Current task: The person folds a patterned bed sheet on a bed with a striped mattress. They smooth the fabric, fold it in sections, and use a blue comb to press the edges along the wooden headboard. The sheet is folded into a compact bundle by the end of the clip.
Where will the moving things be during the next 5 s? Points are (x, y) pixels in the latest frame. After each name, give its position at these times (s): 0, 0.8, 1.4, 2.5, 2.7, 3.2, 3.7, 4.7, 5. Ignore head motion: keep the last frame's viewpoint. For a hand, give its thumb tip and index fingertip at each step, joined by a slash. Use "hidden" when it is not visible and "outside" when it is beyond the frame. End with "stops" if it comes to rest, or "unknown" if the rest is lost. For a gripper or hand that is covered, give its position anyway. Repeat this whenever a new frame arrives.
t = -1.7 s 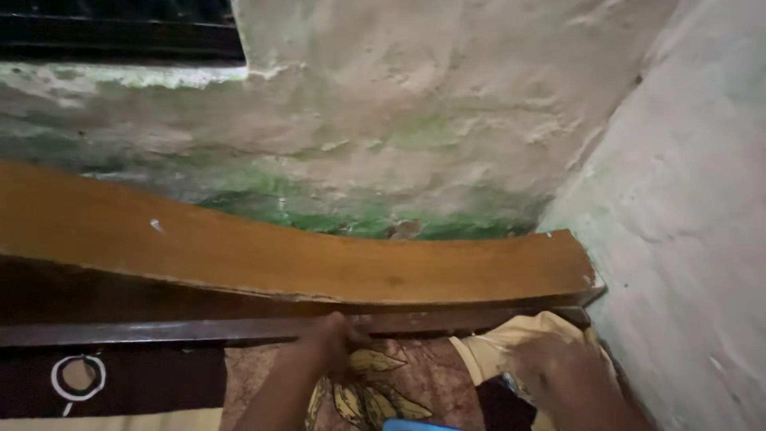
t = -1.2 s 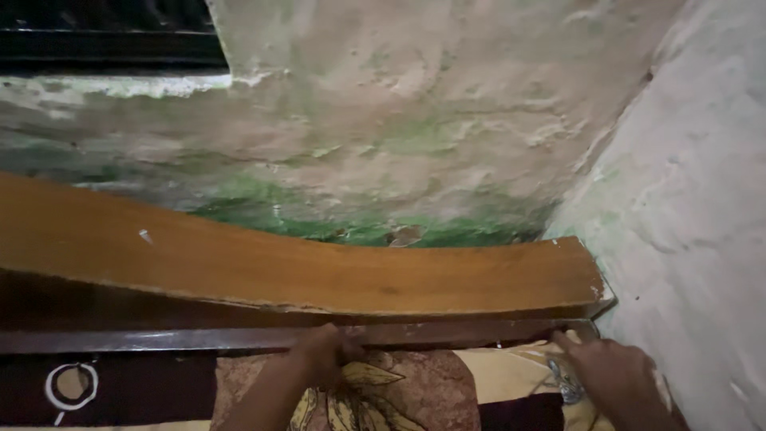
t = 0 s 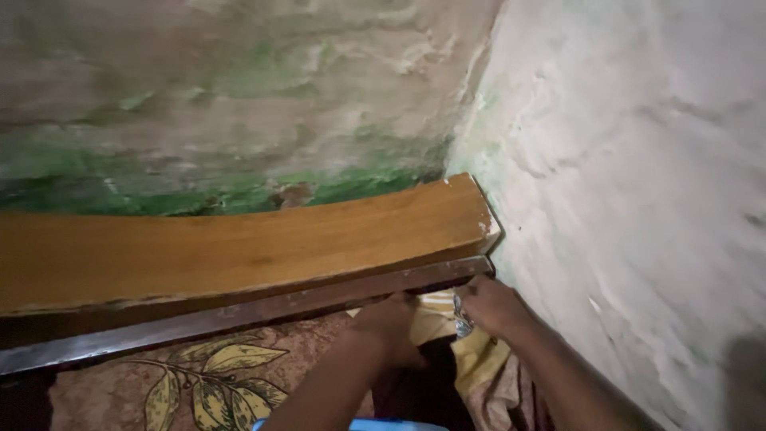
blue plastic comb: (365, 425) (352, 427) (483, 277) (425, 285) (431, 278) (416, 282) (417, 283) (419, 286) (435, 275)
patterned bed sheet: (305, 374) (329, 375) (329, 375) (347, 320) (341, 317) (328, 325) (330, 331) (350, 322) (343, 320)
left hand: (419, 368)/(405, 301) (337, 307)/(358, 282) (283, 260)/(293, 247) (310, 252)/(309, 251) stops
right hand: (459, 289)/(471, 293) outside/(394, 399) (538, 276)/(528, 272) (459, 286)/(464, 292) (458, 266)/(460, 270) (457, 283)/(454, 281) (466, 300)/(462, 299) (460, 298)/(456, 299) (462, 278)/(455, 277)

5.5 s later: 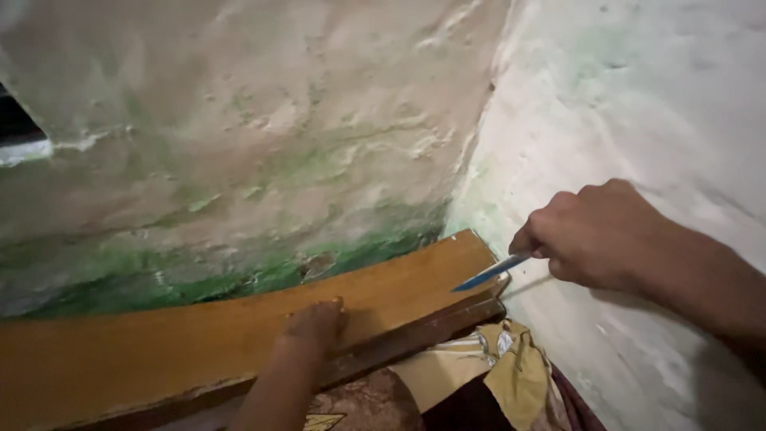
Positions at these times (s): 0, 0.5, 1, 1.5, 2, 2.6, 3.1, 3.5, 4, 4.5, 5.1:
blue plastic comb: (496, 271) (513, 330) (507, 338) outside outside outside outside outside outside (625, 398) (617, 378)
patterned bed sheet: (401, 393) (401, 393) (401, 393) (401, 393) (419, 427) outside outside outside (505, 393) stops
left hand: (340, 329)/(334, 320) (340, 327)/(333, 320) (341, 334)/(333, 330) (335, 334)/(328, 333) outside/(536, 420) (548, 405)/(530, 378) (536, 372)/(522, 358) (510, 362)/(502, 351) (460, 372)/(461, 343) (488, 355)/(470, 321) (439, 350)/(447, 289)
right hand: (561, 269)/(532, 268) (557, 323)/(545, 326) (536, 328)/(534, 331) outside outside outside outside outside outside (673, 398)/(669, 393) (630, 360)/(625, 352)

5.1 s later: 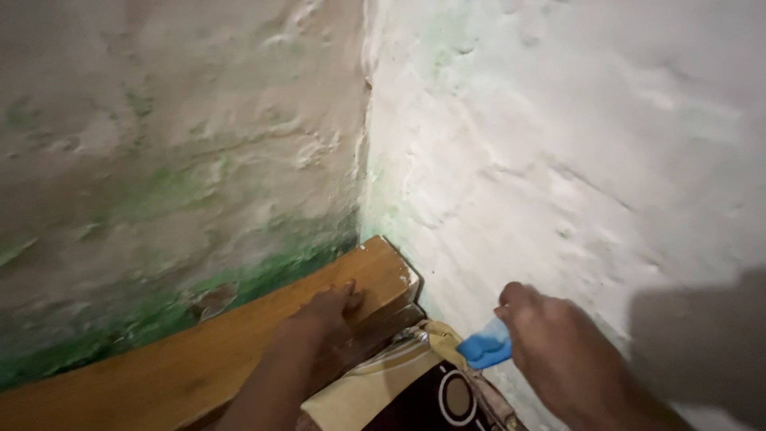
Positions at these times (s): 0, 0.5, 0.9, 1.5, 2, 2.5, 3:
blue plastic comb: (488, 345) (472, 324) (460, 309) (437, 336) (440, 322) (467, 303) (440, 299)
left hand: (347, 346)/(355, 281) (340, 344)/(356, 279) (348, 340)/(356, 287) (347, 342)/(359, 301) (343, 343)/(361, 305) (340, 344)/(357, 310) (343, 343)/(359, 299)
right hand: (504, 324)/(501, 317) (447, 334)/(444, 314) (460, 294)/(466, 277) (438, 320)/(442, 305) (460, 323)/(455, 314) (477, 305)/(476, 292) (448, 291)/(443, 278)

